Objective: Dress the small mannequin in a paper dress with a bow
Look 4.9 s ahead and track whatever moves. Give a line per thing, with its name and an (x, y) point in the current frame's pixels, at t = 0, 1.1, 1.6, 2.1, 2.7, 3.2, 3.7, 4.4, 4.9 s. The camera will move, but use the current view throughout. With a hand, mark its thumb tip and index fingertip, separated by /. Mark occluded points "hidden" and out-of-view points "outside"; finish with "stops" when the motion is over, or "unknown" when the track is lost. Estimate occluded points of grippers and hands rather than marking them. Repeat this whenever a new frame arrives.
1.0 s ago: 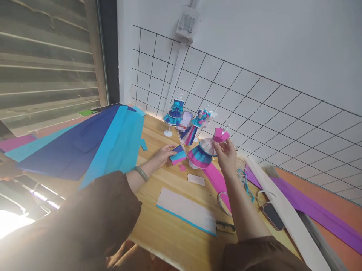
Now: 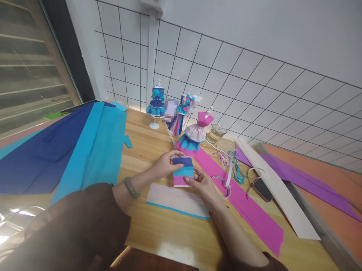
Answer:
navy, turquoise and pink striped paper piece: (183, 172) (180, 165) (186, 166) (193, 171) (189, 170) (188, 170) stops
left hand: (186, 167)/(186, 157) (180, 157)/(177, 151) (186, 161)/(184, 151) (185, 161)/(189, 156) (188, 169)/(189, 161) (187, 170)/(188, 163) (187, 171)/(189, 165) (187, 172)/(189, 168) (186, 173)/(190, 170)
right hand: (187, 178)/(185, 166) (190, 175)/(192, 161) (197, 171)/(202, 158) (203, 168)/(207, 159) (194, 174)/(196, 163) (193, 174)/(190, 167) stops

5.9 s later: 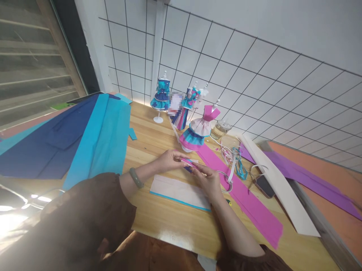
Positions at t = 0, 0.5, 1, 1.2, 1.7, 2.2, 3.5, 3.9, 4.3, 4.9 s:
navy, turquoise and pink striped paper piece: (188, 164) (188, 165) (189, 164) (190, 161) (190, 161) (190, 162) (190, 164) (191, 160) stops

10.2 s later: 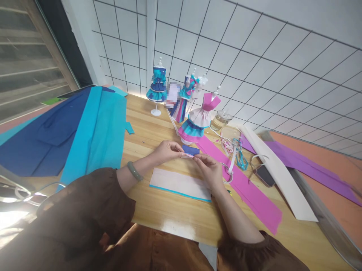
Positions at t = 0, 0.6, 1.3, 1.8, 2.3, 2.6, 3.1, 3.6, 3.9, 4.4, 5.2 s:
navy, turquoise and pink striped paper piece: (191, 151) (190, 152) (190, 154) (189, 153) (188, 154) (188, 154) (188, 155) (187, 154) (188, 156) (184, 156) (185, 159)
left hand: (187, 155)/(184, 154) (187, 156)/(184, 153) (187, 155)/(187, 154) (186, 154)/(185, 153) (187, 155)/(186, 152) (186, 156)/(184, 152) (185, 156)/(187, 157) (186, 156)/(187, 153) (185, 155)/(185, 155) (186, 159)/(190, 155) (186, 160)/(188, 162)
right hand: (195, 158)/(194, 157) (195, 159)/(194, 157) (196, 159)/(192, 155) (195, 159)/(193, 158) (195, 159)/(194, 155) (195, 159)/(193, 155) (194, 159)/(192, 155) (195, 159)/(192, 156) (196, 160)/(191, 158) (193, 162)/(189, 161) (190, 163)/(187, 161)

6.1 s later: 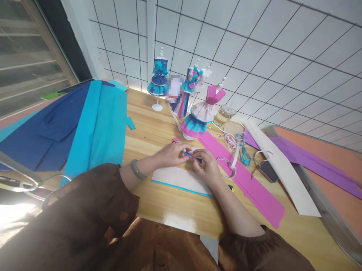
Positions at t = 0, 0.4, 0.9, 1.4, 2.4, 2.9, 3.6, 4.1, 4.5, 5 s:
navy, turquoise and pink striped paper piece: (191, 155) (194, 154) (193, 152) (191, 152) (189, 155) (190, 155) (190, 156) (187, 147) stops
white tape roll: (226, 169) (226, 169) (226, 169) (226, 169) (226, 169) (226, 169) (226, 169) (226, 169) (221, 165) (224, 158)
left hand: (190, 159)/(193, 153) (191, 154)/(192, 145) (191, 156)/(192, 145) (190, 157)/(192, 144) (187, 156)/(188, 156) (187, 156)/(188, 156) (187, 157)/(189, 157) (185, 149)/(186, 150) (186, 150)/(187, 151) (188, 150)/(188, 151)
right hand: (194, 160)/(192, 158) (197, 159)/(195, 156) (199, 157)/(196, 155) (197, 157)/(194, 155) (192, 158)/(188, 156) (192, 158)/(191, 150) (192, 159)/(189, 155) (217, 148)/(216, 145) (217, 159)/(216, 153) (218, 152)/(219, 143)

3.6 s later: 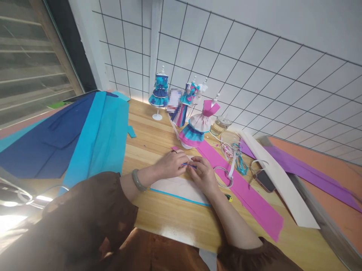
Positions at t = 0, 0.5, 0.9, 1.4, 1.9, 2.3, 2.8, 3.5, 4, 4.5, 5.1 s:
navy, turquoise and pink striped paper piece: (188, 164) (185, 155) (186, 156) (187, 155) (190, 156) (193, 160) (191, 156) (182, 145) (172, 136) stops
white tape roll: (223, 177) (223, 177) (217, 173) (218, 166) (200, 161) (193, 162) (190, 163) (183, 157) (175, 148) (176, 148) (173, 149)
left hand: (186, 165)/(188, 166) (183, 158)/(185, 159) (184, 159)/(185, 159) (187, 159)/(186, 159) (192, 158)/(189, 160) (193, 163)/(192, 164) (192, 160)/(191, 161) (183, 147)/(183, 148) (172, 137)/(172, 138) stops
right hand: (190, 167)/(188, 164) (214, 157)/(213, 154) (214, 168)/(214, 162) (215, 161)/(216, 152) (201, 160)/(204, 151) (196, 163)/(200, 153) (196, 168)/(193, 163) (192, 172)/(187, 172) (195, 170)/(190, 169) (201, 166)/(199, 167) (191, 173)/(186, 173)

